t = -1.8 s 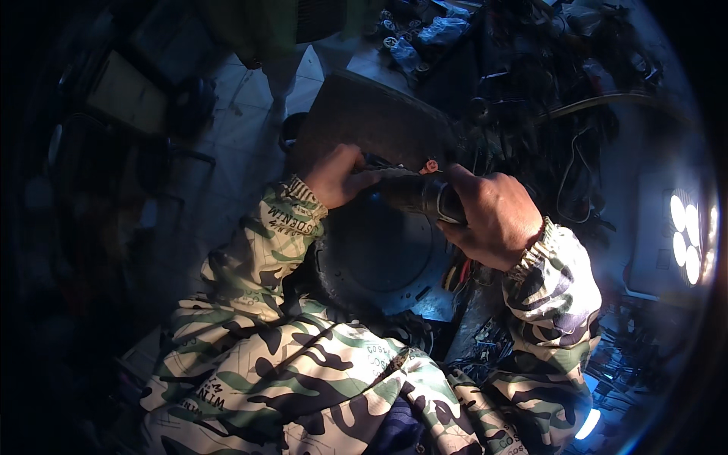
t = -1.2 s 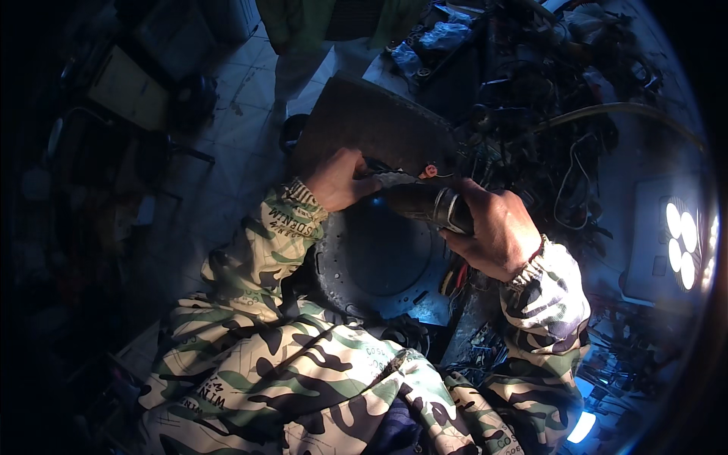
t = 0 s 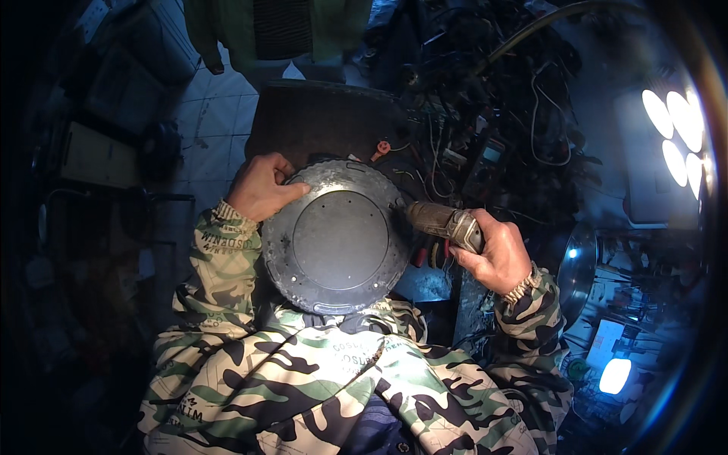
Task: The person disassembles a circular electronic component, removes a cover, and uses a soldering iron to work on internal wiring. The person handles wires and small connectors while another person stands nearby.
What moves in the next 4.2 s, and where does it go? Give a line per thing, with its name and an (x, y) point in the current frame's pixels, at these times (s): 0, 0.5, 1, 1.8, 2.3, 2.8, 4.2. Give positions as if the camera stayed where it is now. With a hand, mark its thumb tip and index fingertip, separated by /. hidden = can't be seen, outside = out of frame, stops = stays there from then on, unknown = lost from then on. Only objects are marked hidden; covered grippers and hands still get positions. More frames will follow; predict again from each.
cordless electric screwdriver: (446, 223) (435, 211) (448, 215) (341, 302) (301, 305) (332, 303) (410, 308)
steel electric pot with red base: (338, 240) (341, 242) (340, 240) (354, 229) (359, 227) (360, 228) (342, 233)
left hand: (303, 189)/(285, 176) (306, 189)/(289, 177) (305, 189)/(288, 177) (314, 183)/(297, 170) (321, 183)/(304, 168) (322, 179)/(308, 168) (314, 176)/(301, 162)
right hand: (457, 252)/(462, 222) (463, 233)/(464, 205) (463, 242)/(470, 220) (380, 325)/(369, 283) (365, 318)/(336, 278) (389, 318)/(363, 280) (442, 324)/(436, 294)

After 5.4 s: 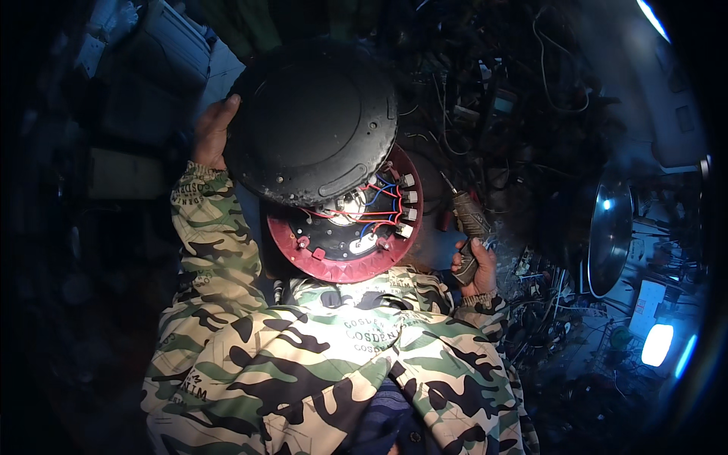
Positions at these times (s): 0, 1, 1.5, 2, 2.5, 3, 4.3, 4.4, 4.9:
cordless electric screwdriver: (471, 225) (440, 229) stops
round black base cover: (312, 123) (280, 80) (288, 94) (288, 97) stops
steel electric pot with red base: (345, 214) (342, 219) (348, 235) (352, 250) (351, 238) (351, 238) (311, 227) (316, 226) (317, 230)
left hand: (235, 98)/(247, 95) (227, 91)/(231, 97) (240, 99)/(238, 105) (246, 109)/(233, 117) (248, 123)/(240, 135) (277, 274)/(270, 255) (317, 308)/(306, 295) (322, 306)/(318, 299) (320, 307)/(317, 294)
right hand: (476, 239)/(468, 235) (416, 266)/(412, 255) (388, 293)/(384, 275) (401, 299)/(397, 284) (399, 287)/(396, 273) (397, 287)/(396, 270) (375, 198)/(378, 191) (378, 193)/(380, 186) (374, 201)/(381, 201)

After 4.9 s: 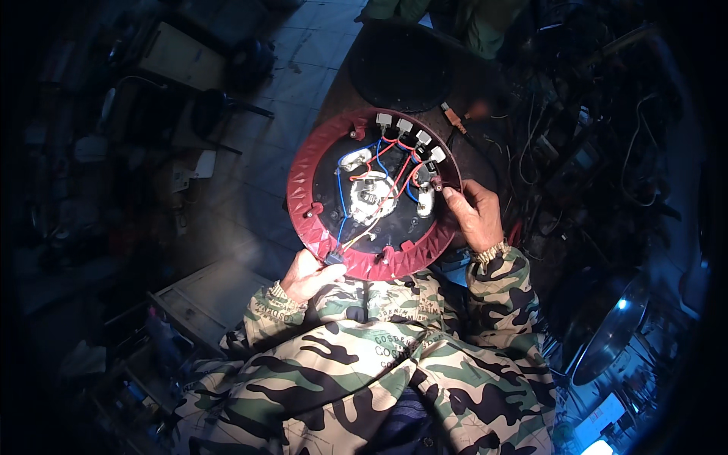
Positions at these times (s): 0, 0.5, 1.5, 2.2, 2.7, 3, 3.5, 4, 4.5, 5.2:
steel electric pot with red base: (374, 195) (380, 193) (387, 195) (365, 186) (345, 180) (341, 186) (335, 192) (326, 191) (338, 193) (380, 193)
left hand: (343, 269)/(345, 254) (350, 274)/(354, 254) (319, 146)/(333, 147) (301, 138)/(310, 142) (287, 138)/(290, 136) (286, 141)/(288, 139) (288, 144)/(291, 144) (284, 144)/(282, 145) (287, 143)/(281, 147) (318, 142)/(315, 148)
right hand: (448, 193)/(451, 196) (459, 196)/(457, 193) (442, 254)/(447, 239) (519, 227)/(516, 225) (551, 182)/(563, 180) (549, 178)/(561, 171) (550, 180)/(552, 172) (558, 185)/(563, 174) (529, 243)/(539, 237) (523, 230)/(537, 216)

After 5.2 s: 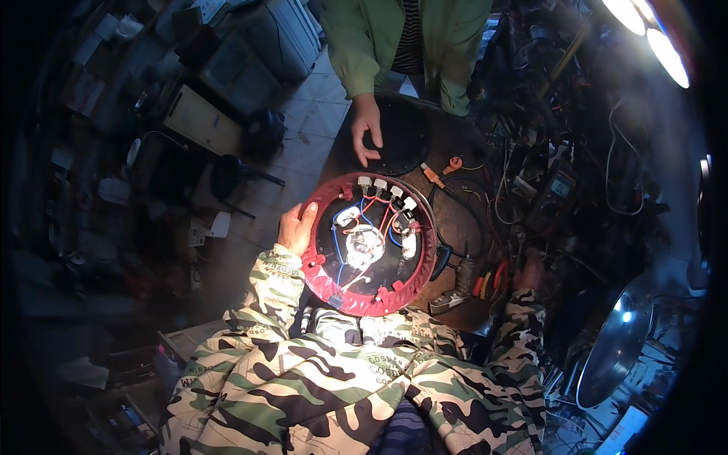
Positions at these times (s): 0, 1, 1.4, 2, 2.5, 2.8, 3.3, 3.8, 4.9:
steel electric pot with red base: (366, 243) (353, 240) (349, 238) (341, 240) (344, 239) (345, 240) (356, 243) (370, 244) (385, 253)
left hand: (314, 204)/(313, 209) (303, 202)/(306, 203) (299, 202)/(301, 204) (293, 203)/(295, 204) (298, 200)/(298, 202) (300, 200)/(301, 201) (309, 208)/(307, 205) (319, 208)/(322, 210) (324, 259)/(324, 243)
right hand: (516, 269)/(528, 254) (520, 277)/(529, 273) (525, 269)/(532, 260) (508, 268)/(523, 263) (521, 253)/(517, 256) (534, 248)/(533, 249) (469, 288)/(476, 282) (435, 263)/(443, 247) (438, 322)/(444, 303)

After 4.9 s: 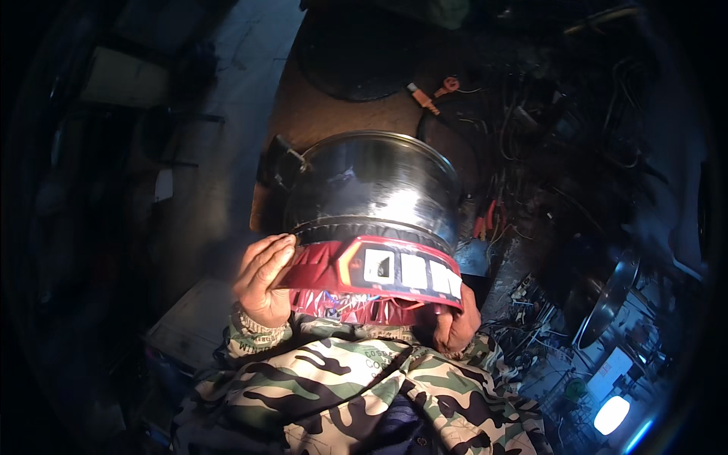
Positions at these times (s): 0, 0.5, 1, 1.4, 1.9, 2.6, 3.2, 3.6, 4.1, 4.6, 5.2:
steel electric pot with red base: (371, 233) (363, 233) (335, 222) (334, 222) (350, 228) (358, 230) (364, 222) (361, 229) (362, 231) (357, 233) (357, 236)
red-handled needle-nose pliers: (491, 216) (491, 216) (491, 216) (490, 208) (490, 229) (487, 274) (477, 250) (467, 254) (465, 254) (462, 254) (442, 233)
left hand: (294, 263)/(288, 243) (265, 191)/(265, 180) (258, 193)/(259, 186) (256, 194)/(256, 185) (274, 199)/(276, 189) (283, 194)/(288, 191) (290, 194)/(289, 182) (295, 185)/(290, 156) (292, 185)/(295, 165) (283, 185)/(288, 167) (290, 183)/(291, 165)
right hand: (443, 302)/(448, 280) (438, 233)/(438, 222) (474, 249)/(478, 245) (482, 215)/(500, 208) (501, 238)/(494, 242) (481, 276)/(483, 264) (445, 257)/(457, 245) (441, 262)/(446, 257) (439, 265)/(445, 256) (442, 268)/(445, 262) (457, 250)/(472, 244)

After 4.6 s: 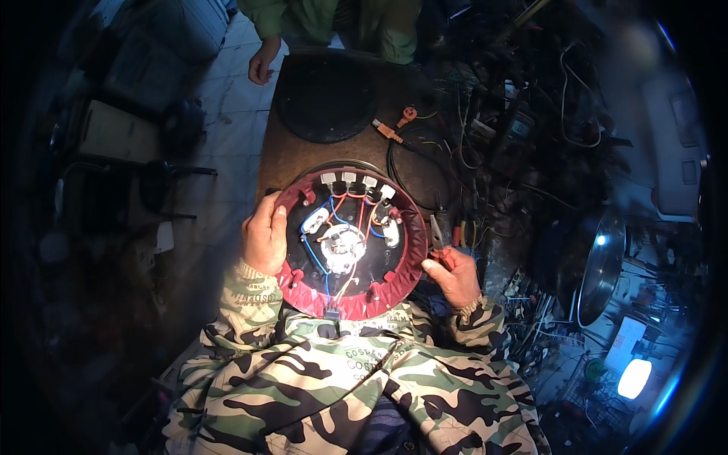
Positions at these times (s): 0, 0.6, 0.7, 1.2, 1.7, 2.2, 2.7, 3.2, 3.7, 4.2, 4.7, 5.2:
red-handled needle-nose pliers: (439, 247) (415, 222) (412, 214) (374, 212) (375, 222) (436, 241) (396, 228) (393, 228) (391, 225) (395, 233) (391, 230) (391, 223)
left hand: (283, 206)/(285, 192) (288, 203)/(288, 190) (288, 204)/(288, 190) (290, 203)/(290, 188) (294, 202)/(291, 186) (303, 246)/(285, 206) (323, 214)/(330, 177) (321, 215)/(325, 176) (324, 213)/(328, 179) (324, 213)/(329, 177) (322, 213)/(330, 177) (319, 211)/(325, 175)
right hand: (425, 264)/(427, 261) (431, 237)/(442, 230) (426, 230)/(438, 222) (400, 224)/(405, 211) (391, 226)/(394, 215) (442, 254)/(442, 244) (399, 241)/(404, 227) (394, 237)/(397, 223) (398, 235)/(399, 222) (396, 238)/(398, 225) (397, 240)/(398, 224) (395, 241)/(397, 203)

